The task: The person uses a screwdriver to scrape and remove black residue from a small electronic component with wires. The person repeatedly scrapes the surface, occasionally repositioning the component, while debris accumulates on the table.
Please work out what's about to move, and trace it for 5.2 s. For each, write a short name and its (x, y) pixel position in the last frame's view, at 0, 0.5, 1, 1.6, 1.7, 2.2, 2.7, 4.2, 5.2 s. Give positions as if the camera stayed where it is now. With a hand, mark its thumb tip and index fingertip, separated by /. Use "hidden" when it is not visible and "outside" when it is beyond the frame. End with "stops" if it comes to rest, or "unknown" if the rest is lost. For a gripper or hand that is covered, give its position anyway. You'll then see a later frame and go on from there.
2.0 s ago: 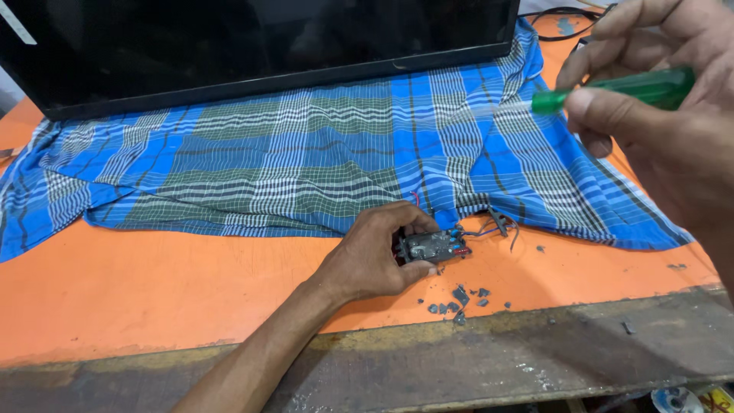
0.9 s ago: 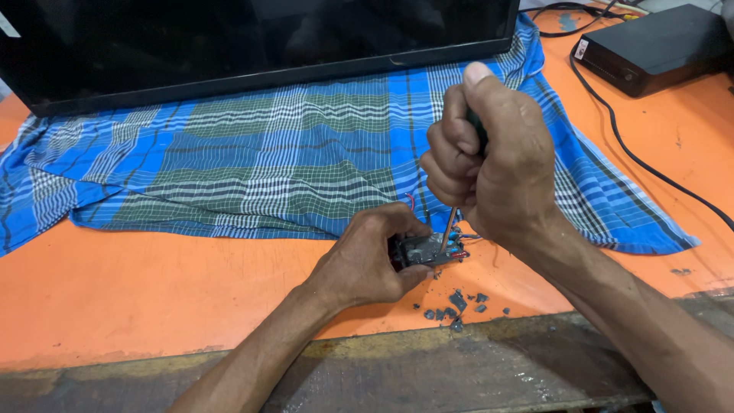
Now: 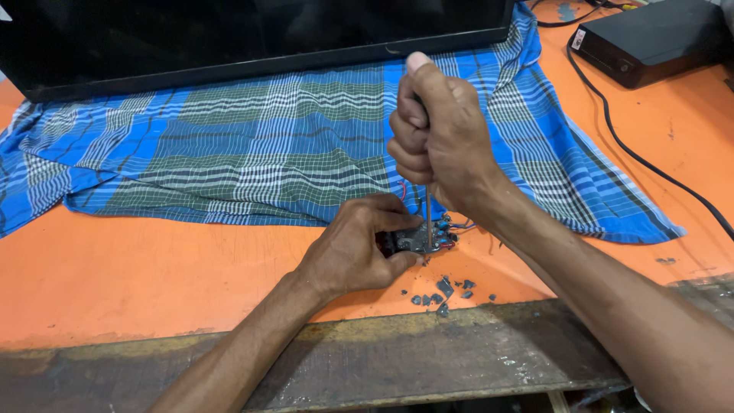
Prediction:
green-handled screwdriver: (429, 201) (464, 213) (449, 210) (448, 234) (452, 232) (466, 210) (453, 221) (473, 209) (452, 233)
left hand: (418, 263)/(415, 225) (420, 265)/(422, 219) (414, 272)/(435, 225) (413, 274)/(428, 263) (411, 267)/(427, 265) (422, 277)/(434, 230) stops
right hand: (419, 57)/(431, 121) (480, 56)/(484, 114) (502, 64)/(490, 131) (501, 109)/(496, 178) (503, 105)/(497, 176) (548, 72)/(531, 151) (532, 102)/(519, 180) (480, 55)/(481, 120) (469, 107)/(465, 182)

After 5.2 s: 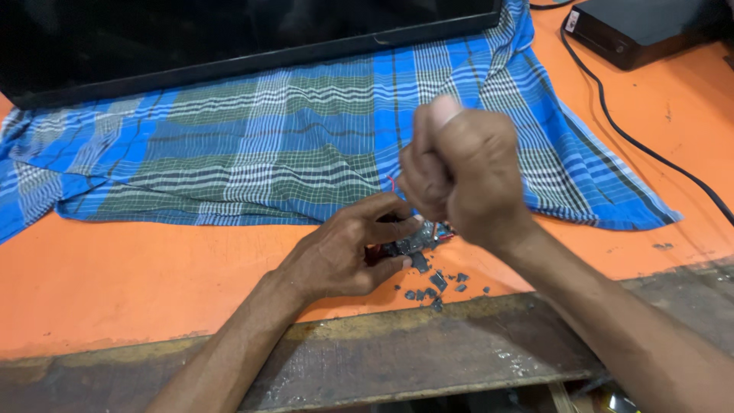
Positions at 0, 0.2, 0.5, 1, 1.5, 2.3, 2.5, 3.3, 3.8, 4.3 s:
green-handled screwdriver: (436, 227) (428, 230) (439, 199) (500, 179) (464, 191) (430, 236) (427, 228) (448, 199) (431, 213) (415, 226)
small black electronic component with wires: (414, 240) (407, 240) (416, 238) (416, 236) (410, 235) (405, 242) (409, 242) (408, 238) (391, 250) (403, 244)
left hand: (406, 265)/(423, 223) (402, 263)/(421, 224) (404, 263)/(420, 224) (404, 261)/(420, 223) (405, 254)/(416, 219) (402, 262)/(417, 230) (402, 263)/(420, 228) (404, 252)/(414, 225) (393, 264)/(409, 243) (397, 265)/(412, 234)
right hand: (449, 96)/(449, 174) (404, 108)/(420, 178) (446, 49)/(450, 117) (525, 34)/(515, 90) (559, 31)/(522, 113) (428, 131)/(430, 192) (403, 98)/(417, 170) (521, 42)/(492, 126) (393, 167)/(410, 221) (353, 87)/(384, 156)

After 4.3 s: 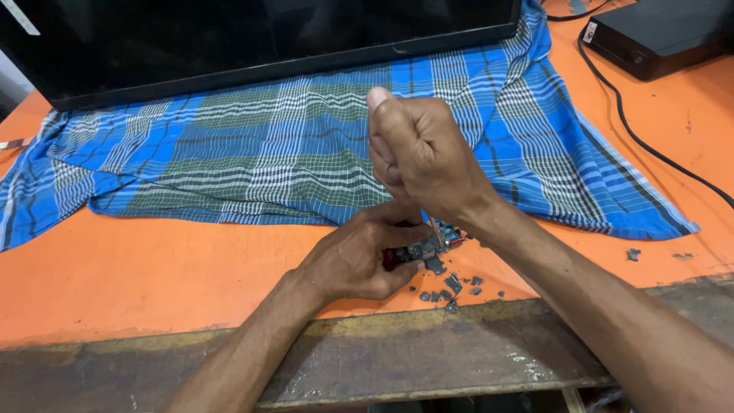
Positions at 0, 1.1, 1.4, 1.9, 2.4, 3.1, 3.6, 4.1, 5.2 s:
green-handled screwdriver: (435, 227) (470, 187) (461, 199) (445, 224) (444, 198) (465, 184) (460, 195) (465, 190) (474, 197)
left hand: (413, 267)/(428, 237) (431, 268)/(425, 224) (428, 267)/(427, 225) (432, 266)/(427, 229) (430, 265)/(425, 225) (429, 266)/(426, 229) (431, 269)/(430, 234) (430, 268)/(429, 231) (424, 261)/(425, 226)
right hand: (378, 93)/(406, 159) (519, 36)/(502, 113) (503, 57)/(487, 136) (411, 92)/(424, 163) (428, 53)/(438, 128) (504, 39)/(489, 106) (478, 71)/(470, 117) (521, 41)/(498, 111) (580, 41)/(529, 138)

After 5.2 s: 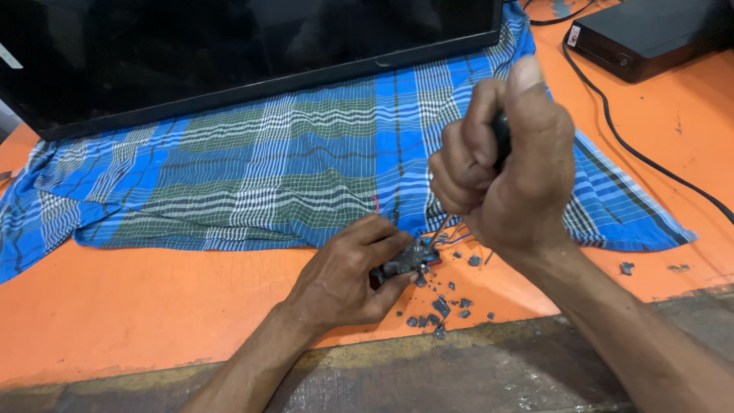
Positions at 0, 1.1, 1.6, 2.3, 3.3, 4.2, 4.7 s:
green-handled screwdriver: (445, 221) (426, 249) (419, 236) (458, 201) (433, 236) (419, 240) (431, 214)
right hand: (540, 57)/(500, 157) (471, 126)/(457, 199) (415, 109)/(419, 179) (525, 24)/(508, 114) (486, 93)/(474, 181) (377, 112)/(398, 182) (445, 66)/(442, 139)

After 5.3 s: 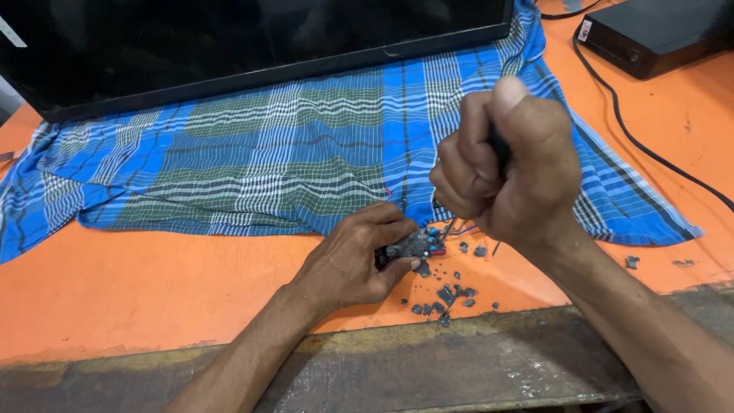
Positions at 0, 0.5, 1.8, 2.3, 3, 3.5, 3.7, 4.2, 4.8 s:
green-handled screwdriver: (451, 224) (440, 238) (456, 213) (441, 228) (437, 231) (428, 196) (431, 217) (444, 210) (443, 228)
right hand: (513, 78)/(499, 169) (479, 130)/(471, 198) (526, 60)/(497, 152) (487, 100)/(476, 187) (444, 112)/(448, 187) (401, 51)/(416, 120) (358, 119)/(409, 171) (487, 48)/(469, 142) (477, 96)/(468, 188)

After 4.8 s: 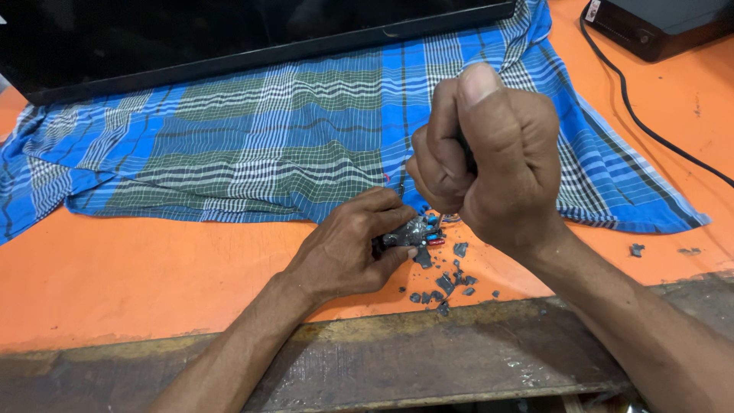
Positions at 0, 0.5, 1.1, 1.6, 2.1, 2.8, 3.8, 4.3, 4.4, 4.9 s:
green-handled screwdriver: (442, 217) (439, 222) (436, 219) (431, 200) (438, 196) (464, 182) (444, 223) (452, 194) (454, 191) (459, 187)
right hand: (481, 72)/(469, 174) (479, 78)/(468, 182) (423, 84)/(428, 167) (396, 42)/(414, 129) (420, 27)/(428, 130) outside/(509, 98) (494, 101)/(498, 184) (482, 38)/(490, 116) (485, 33)/(491, 111) (464, 40)/(474, 103)

